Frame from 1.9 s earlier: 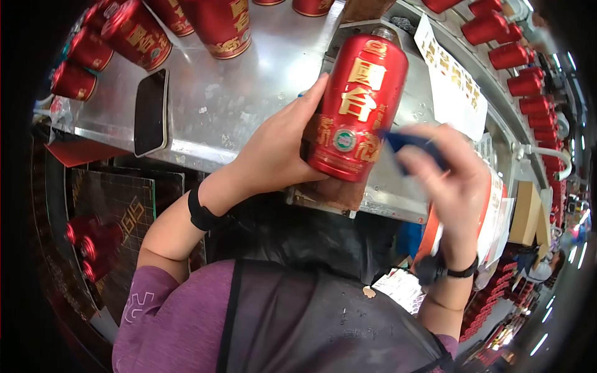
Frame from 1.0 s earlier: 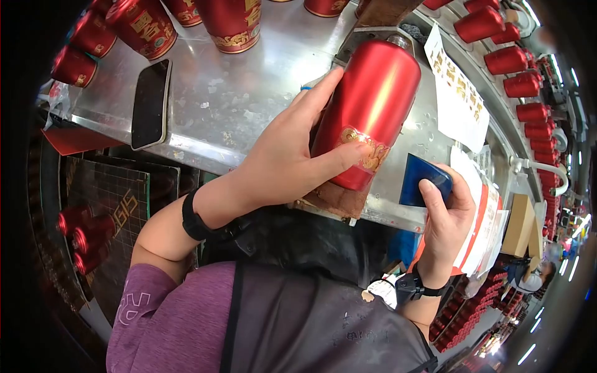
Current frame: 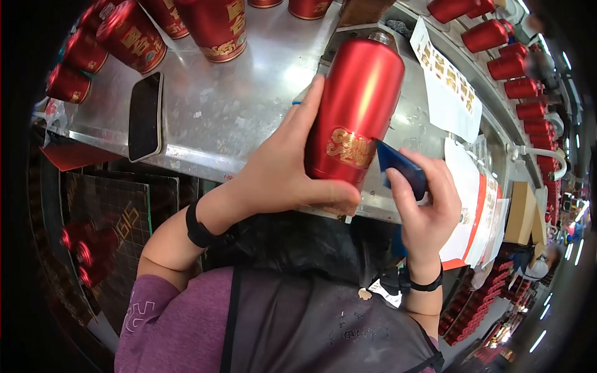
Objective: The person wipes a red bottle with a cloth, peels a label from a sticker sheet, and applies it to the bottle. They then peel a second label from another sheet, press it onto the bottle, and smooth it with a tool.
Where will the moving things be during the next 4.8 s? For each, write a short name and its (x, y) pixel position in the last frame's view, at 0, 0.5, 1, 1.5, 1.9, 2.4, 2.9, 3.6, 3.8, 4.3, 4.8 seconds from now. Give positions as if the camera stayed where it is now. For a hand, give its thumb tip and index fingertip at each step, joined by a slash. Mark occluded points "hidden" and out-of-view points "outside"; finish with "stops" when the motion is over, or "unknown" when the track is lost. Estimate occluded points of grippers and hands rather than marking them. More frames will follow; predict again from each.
red bottle with gold lettering: (356, 110) (353, 102) (353, 105) (352, 104) (351, 103) (350, 102) (356, 103) (356, 105) (360, 107) (364, 103) (361, 99)
blue plastic scraper: (401, 168) (331, 189) (362, 150) (355, 170) (347, 163) (364, 193) (344, 178) (388, 197) (417, 166) (379, 149) (347, 170)
left hand: (350, 170)/(316, 82) (352, 187)/(312, 79) (351, 186)/(312, 79) (349, 188)/(314, 78) (348, 181)/(312, 79) (348, 188)/(314, 79) (346, 186)/(318, 78) (336, 191)/(320, 82) (350, 196)/(336, 70) (349, 179)/(353, 71) (352, 178)/(350, 70)
right hand: (392, 178)/(402, 154) (360, 196)/(338, 168) (368, 180)/(352, 146) (382, 180)/(365, 148) (363, 188)/(344, 150) (372, 203)/(357, 173) (382, 183)/(366, 150) (391, 201)/(387, 173) (409, 173)/(418, 151) (388, 176)/(381, 146) (373, 175)/(359, 150)

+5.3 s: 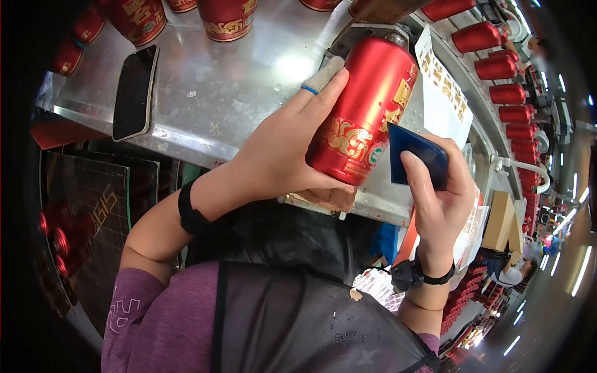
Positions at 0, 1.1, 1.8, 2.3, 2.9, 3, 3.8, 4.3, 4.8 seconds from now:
blue plastic scraper: (417, 156) (402, 193) (360, 203) (393, 181) (381, 162) (357, 181) (358, 177) (361, 203) (380, 172)
left hand: (340, 183)/(348, 74) (334, 180)/(340, 69) (337, 182)/(336, 71) (348, 167)/(334, 78) (349, 188)/(358, 66) (349, 186)/(360, 68) (351, 183)/(355, 72) (345, 175)/(353, 74) (344, 184)/(351, 72)
right hand: (399, 158)/(407, 139) (394, 197)/(397, 177) (366, 205)/(363, 189) (382, 181)/(399, 166) (378, 184)/(377, 158) (374, 190)/(371, 160) (375, 195)/(364, 161) (366, 216)/(354, 184) (384, 187)/(382, 161)

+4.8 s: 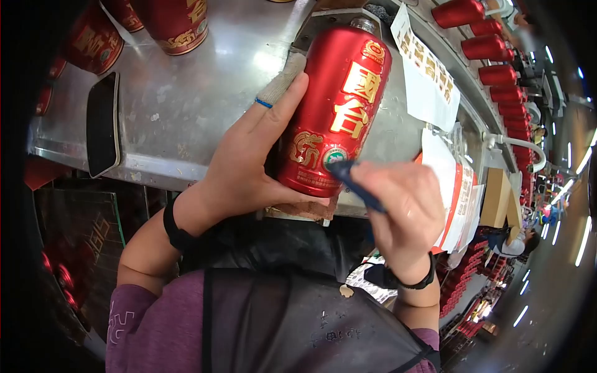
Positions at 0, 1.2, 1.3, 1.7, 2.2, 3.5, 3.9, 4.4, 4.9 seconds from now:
red bottle with gold lettering: (336, 107) (349, 98) (353, 100) (333, 105) stops
blue plastic scraper: (354, 185) (476, 208) (476, 226) (462, 246) (450, 261) (481, 242) (466, 252) (403, 284) (370, 274)
thin gold label strip: hidden hidden hidden hidden hidden (490, 217) (476, 219) (439, 223) (326, 228)
left hand: (318, 197)/(308, 74) (305, 203)/(340, 200) (317, 205)/(354, 197) (267, 200)/(288, 182) (261, 206)/(274, 163) (303, 208)/(323, 165) (401, 277)/(449, 236) (352, 239)/(379, 231) (310, 240)/(321, 222)
right hand: (361, 199)/(354, 175) (492, 193)/(480, 193) (492, 207)/(479, 213) (462, 256)/(455, 257) (464, 250)/(457, 251) (494, 226)/(493, 225) (437, 269)/(449, 264) (368, 258)/(375, 212) (341, 242)/(337, 234)

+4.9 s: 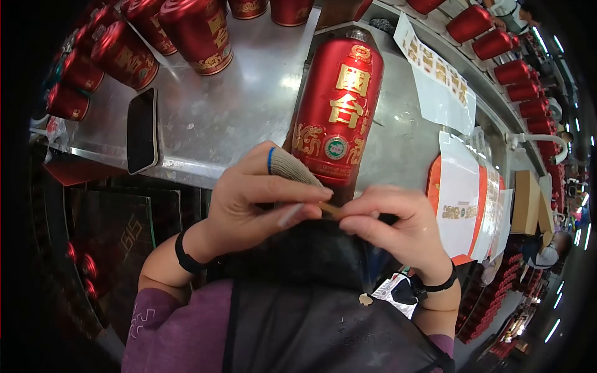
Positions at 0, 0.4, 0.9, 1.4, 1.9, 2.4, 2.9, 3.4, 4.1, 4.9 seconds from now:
red bottle with gold lettering: (338, 107) (338, 107) (338, 107) (338, 107) (338, 107) (338, 107) (338, 107) (322, 105) (316, 106) (312, 100)
blue plastic scraper: (376, 259) (374, 240) (373, 230) (374, 229) (373, 228) (367, 226) (360, 221) (365, 210) (359, 206) (358, 203)
thin gold label strip: (329, 209) (325, 178) (322, 178) (323, 177) (323, 176) (318, 174) (304, 170) (316, 171) (319, 171) (326, 196)
left hand: (313, 219)/(322, 200) (295, 175)/(291, 164) (286, 174)/(286, 168) (286, 174)/(285, 170) (288, 176)/(285, 171) (284, 173)/(280, 168) (275, 162)/(269, 141) (292, 173)/(275, 115) (280, 169)/(268, 113) (290, 194)/(305, 182)
right hand: (346, 225)/(342, 217) (348, 196)/(351, 194) (346, 191)/(351, 191) (346, 187)/(352, 188) (347, 186)/(354, 188) (340, 182)/(347, 185) (334, 179)/(346, 184) (342, 175)/(350, 181) (333, 170)/(339, 175) (327, 163)/(335, 170)

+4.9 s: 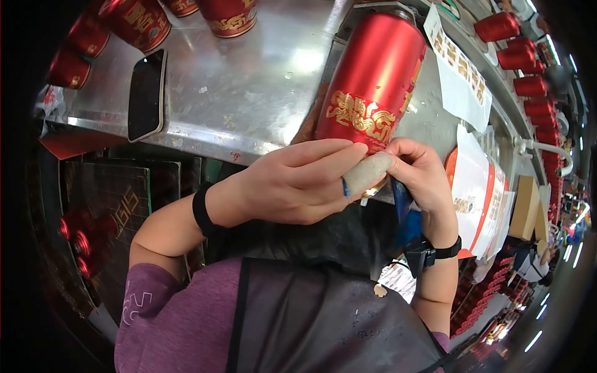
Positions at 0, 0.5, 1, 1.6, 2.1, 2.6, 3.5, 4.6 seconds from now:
red bottle with gold lettering: (373, 84) (361, 68) (357, 79) (356, 74) (355, 78) (357, 76) (355, 72) (354, 77)
blue plastic scraper: (401, 199) (399, 194) (408, 200) (401, 194) (418, 213) (411, 206) (399, 201) (397, 198)
thin gold label strip: (373, 189) (371, 179) (346, 146) (345, 144) (356, 149) (346, 147) hidden (345, 145)
left hand: (338, 184)/(360, 175) (353, 163)/(389, 131) (343, 157)/(337, 63) (317, 168)/(329, 134) (341, 150)/(368, 78) (340, 151)/(361, 74) (337, 168)/(374, 159) (317, 160)/(335, 133)
right hand: (374, 153)/(379, 161) (372, 151)/(376, 159) (376, 157)/(380, 161) (367, 150)/(374, 156) (387, 171)/(392, 173) (383, 164)/(392, 171) (371, 154)/(378, 162) (368, 152)/(372, 157)

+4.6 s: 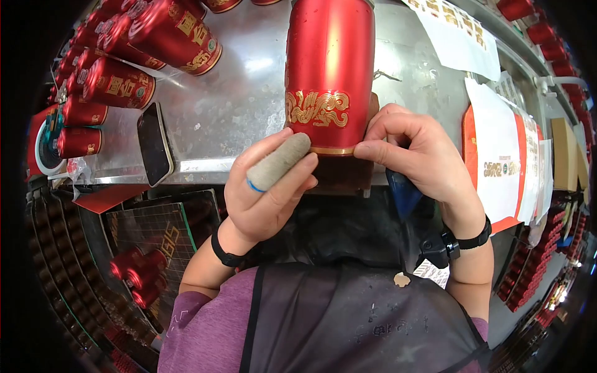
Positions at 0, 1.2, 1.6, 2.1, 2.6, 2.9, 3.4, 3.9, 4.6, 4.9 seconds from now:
blue plastic scraper: (404, 191) (409, 200) (403, 196) (406, 203) (409, 202) (403, 199) (404, 198) (403, 203) stops
thin gold label strip: (332, 151) (329, 151) (326, 150) (338, 150) (330, 151) (325, 150) (335, 151) (326, 151) (340, 151) (345, 151)
left hand: (310, 172)/(312, 144) (325, 153)/(285, 90) (316, 159)/(294, 112) (336, 156)/(337, 103) (324, 147)/(312, 84) (320, 155)/(297, 99) (331, 151)/(333, 102) (326, 150)/(307, 93) (334, 144)/(291, 74) (336, 145)/(291, 73)
right hand: (359, 151)/(369, 152) (368, 153)/(373, 152) (362, 150)/(370, 154) (369, 159)/(374, 160) (373, 155)/(376, 159) (363, 149)/(368, 156) (365, 149)/(368, 156) (363, 151)/(369, 160) (356, 160)/(374, 147) (356, 160)/(376, 147)

